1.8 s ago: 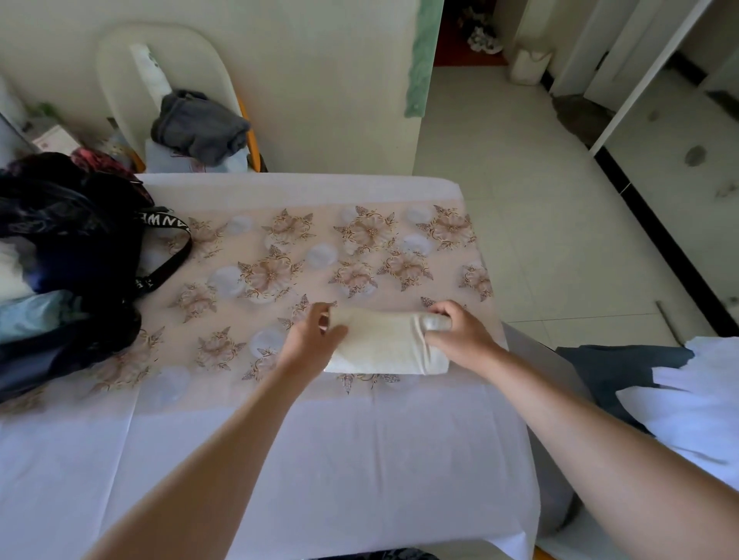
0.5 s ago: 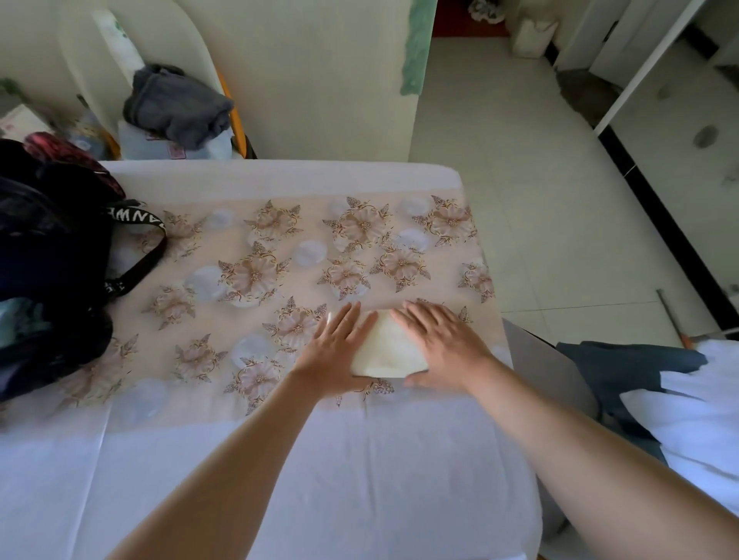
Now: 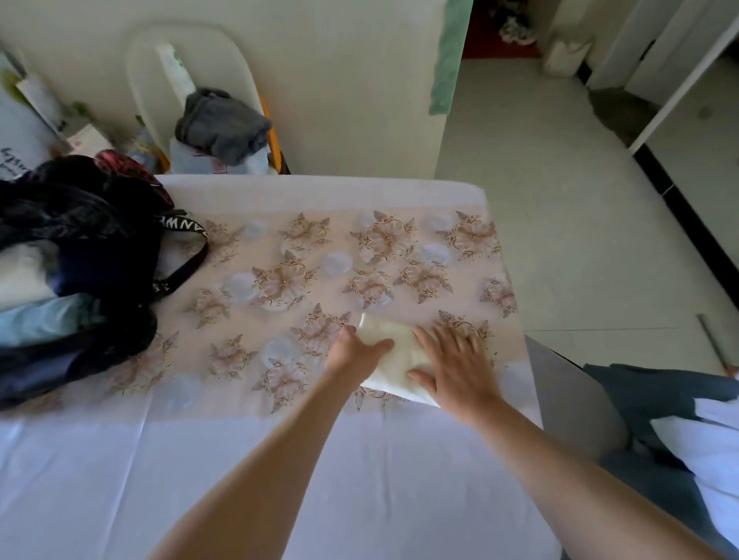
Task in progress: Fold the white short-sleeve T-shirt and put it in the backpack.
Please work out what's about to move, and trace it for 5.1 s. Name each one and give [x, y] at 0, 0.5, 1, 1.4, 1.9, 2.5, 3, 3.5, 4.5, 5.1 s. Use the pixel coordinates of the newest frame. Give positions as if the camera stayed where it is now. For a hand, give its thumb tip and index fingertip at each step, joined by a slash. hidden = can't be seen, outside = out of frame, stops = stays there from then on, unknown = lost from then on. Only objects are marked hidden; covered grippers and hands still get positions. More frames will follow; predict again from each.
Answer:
folded cream-white T-shirt: [398, 360] [405, 360] [382, 384] [403, 396] [301, 374] outside outside outside outside outside
black patterned backpack: [78, 277] [78, 277] [78, 277] [78, 277] [78, 277] [78, 277] [78, 277] outside outside outside
left hand: [389, 341]/[362, 335] [383, 360]/[391, 327] [355, 347]/[367, 332] [389, 437]/[395, 359] [276, 381]/[298, 337] outside outside outside outside outside
right hand: [412, 369]/[423, 333] [409, 380]/[402, 313] [425, 398]/[410, 366] [428, 409]/[415, 350] [329, 377]/[313, 336] outside outside outside outside outside

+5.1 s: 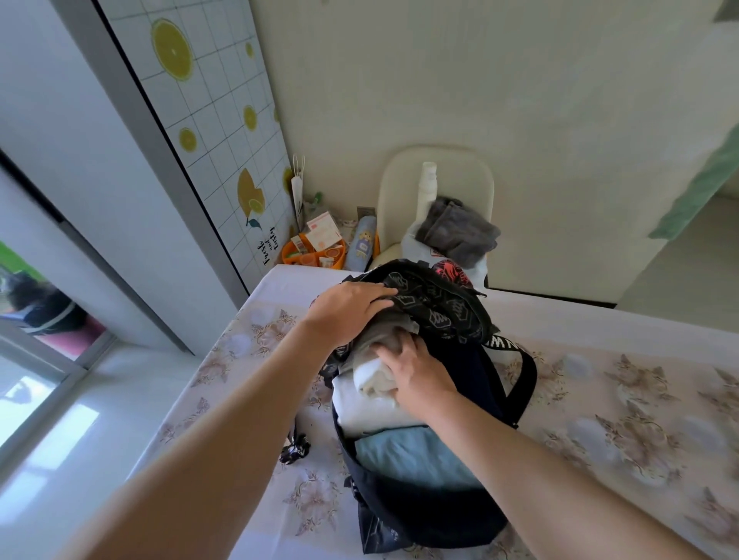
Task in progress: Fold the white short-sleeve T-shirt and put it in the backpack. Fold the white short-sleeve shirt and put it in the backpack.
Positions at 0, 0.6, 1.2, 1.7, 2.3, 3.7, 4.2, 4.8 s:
folded cream-white T-shirt: [379, 364] [371, 377] [379, 389] [370, 371] stops
black patterned backpack: [416, 398] [414, 399] [413, 397] [397, 382] stops
left hand: [388, 293]/[396, 283] [385, 304]/[392, 296] [403, 333]/[401, 311] [733, 415]/[727, 403] outside unknown
right hand: [387, 390]/[377, 347] [380, 388]/[358, 365] [389, 393]/[382, 370] outside/[731, 447] outside unknown

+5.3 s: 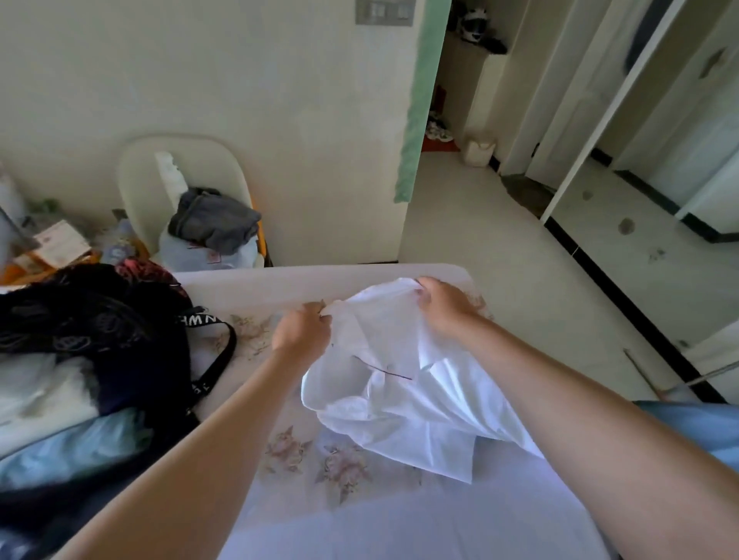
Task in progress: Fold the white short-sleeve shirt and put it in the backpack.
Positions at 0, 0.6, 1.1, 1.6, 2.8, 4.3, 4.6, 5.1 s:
white short-sleeve polo shirt: [404, 381] [430, 363] [405, 364] [364, 396] [351, 380] [320, 421] [308, 444] [317, 453]
left hand: [320, 315]/[326, 312] [402, 442]/[412, 416] [333, 381]/[355, 396] [297, 391]/[313, 387] [278, 413]/[293, 402] [305, 489]/[314, 461] [244, 455]/[256, 455] [347, 548]/[316, 500]
right hand: [422, 300]/[415, 287] [449, 421]/[423, 379] [436, 391]/[421, 390] [394, 384]/[377, 358] [390, 378]/[390, 376] [383, 466]/[378, 435] [401, 486]/[396, 454] [378, 501]/[365, 472]

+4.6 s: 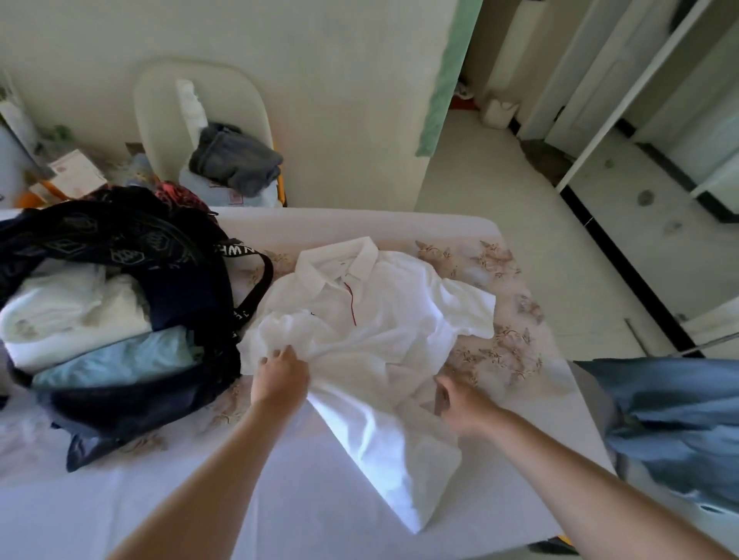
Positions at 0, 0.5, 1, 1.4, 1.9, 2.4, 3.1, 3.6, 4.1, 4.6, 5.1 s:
white short-sleeve polo shirt: [369, 358] [365, 361] [359, 370] [355, 374] [373, 368] [389, 388] [404, 354] [389, 345] [407, 353] [387, 402] [391, 390]
left hand: [293, 373]/[302, 375] [391, 456]/[360, 416] [274, 436]/[256, 409] [286, 488]/[290, 440] [399, 424]/[400, 401] [355, 484]/[326, 448] [365, 391]/[390, 370] [398, 389]/[393, 356] [382, 383]/[407, 386] [343, 466]/[337, 462] [383, 431]/[378, 426]
right hand: [439, 409]/[432, 383] [415, 421]/[402, 397] [409, 410]/[404, 417] [379, 414]/[359, 403] [472, 353]/[467, 347] [423, 500]/[403, 449] [476, 349]/[473, 331] [453, 373]/[447, 369] [439, 402]/[433, 348] [414, 413]/[403, 416] [463, 384]/[452, 362]

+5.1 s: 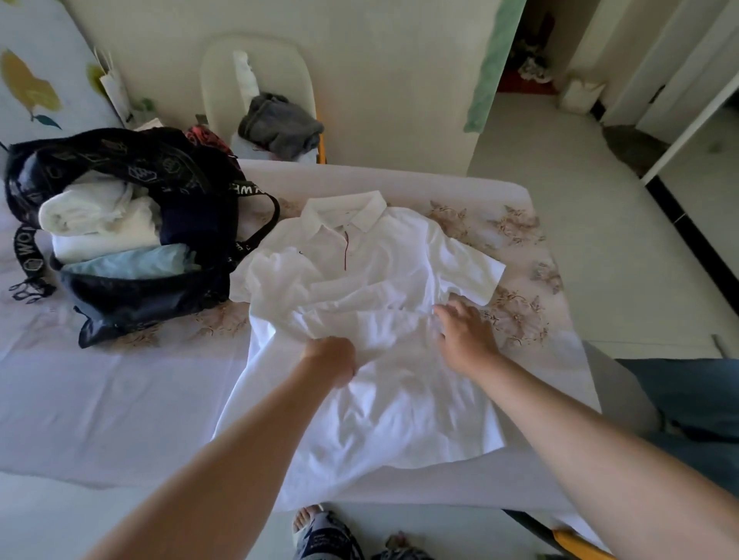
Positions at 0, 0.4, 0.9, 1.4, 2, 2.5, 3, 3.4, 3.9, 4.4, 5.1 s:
white short-sleeve polo shirt: [364, 329] [364, 333] [357, 332] [367, 308] [394, 300] [398, 300] [386, 289] [365, 275] [356, 293] [374, 313] [376, 318]
left hand: [347, 366]/[346, 363] [389, 350]/[400, 341] [402, 283]/[414, 282] [386, 214]/[372, 202] [415, 243]/[420, 233] [334, 225]/[343, 209] [281, 223]/[277, 231] [259, 228]/[281, 210] [313, 248]/[319, 231] [407, 338]/[418, 287] [483, 441]/[464, 387]
right hand: [441, 334]/[434, 313] [434, 374]/[434, 374] [465, 269]/[460, 262] [464, 246]/[464, 250] [444, 262]/[448, 240] [405, 231]/[404, 223] [359, 210]/[357, 206] [345, 223]/[347, 193] [371, 262]/[373, 244] [464, 328]/[473, 294] [467, 372]/[476, 366]

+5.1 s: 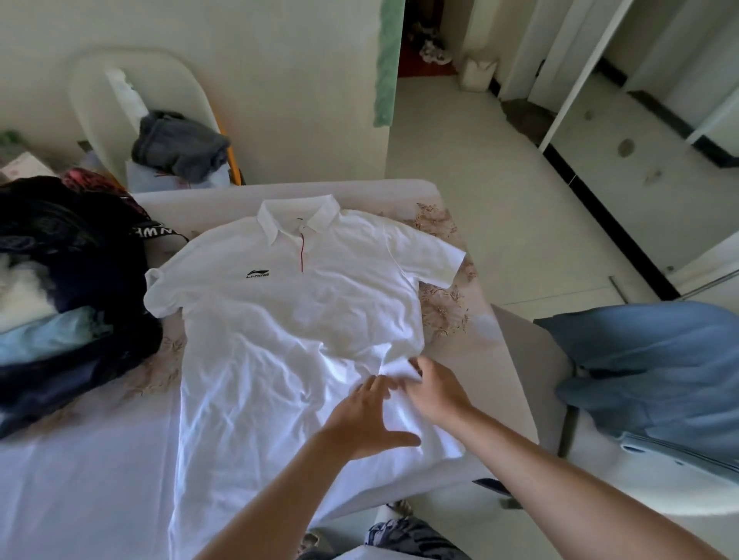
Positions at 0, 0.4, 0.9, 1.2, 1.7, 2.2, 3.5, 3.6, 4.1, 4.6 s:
white short-sleeve polo shirt: [306, 346] [277, 348] [267, 325] [292, 278] [299, 285] [291, 282] [309, 281] [305, 278] [307, 271] [304, 254]
left hand: [418, 440]/[397, 391] [346, 379]/[344, 372] [291, 340]/[291, 341] [314, 232]/[318, 221] [295, 385]/[315, 308] [201, 264]/[200, 259] [295, 263]/[297, 265] [283, 249]/[285, 255] [287, 231]/[284, 228] [267, 202]/[265, 185]
right hand: [397, 378]/[406, 369] [348, 384]/[347, 355] [350, 297]/[357, 300] [387, 233]/[390, 240] [350, 286]/[334, 259] [359, 271]/[347, 263] [380, 230]/[375, 224] [387, 218]/[379, 213] [379, 227]/[392, 214] [381, 208]/[384, 200]

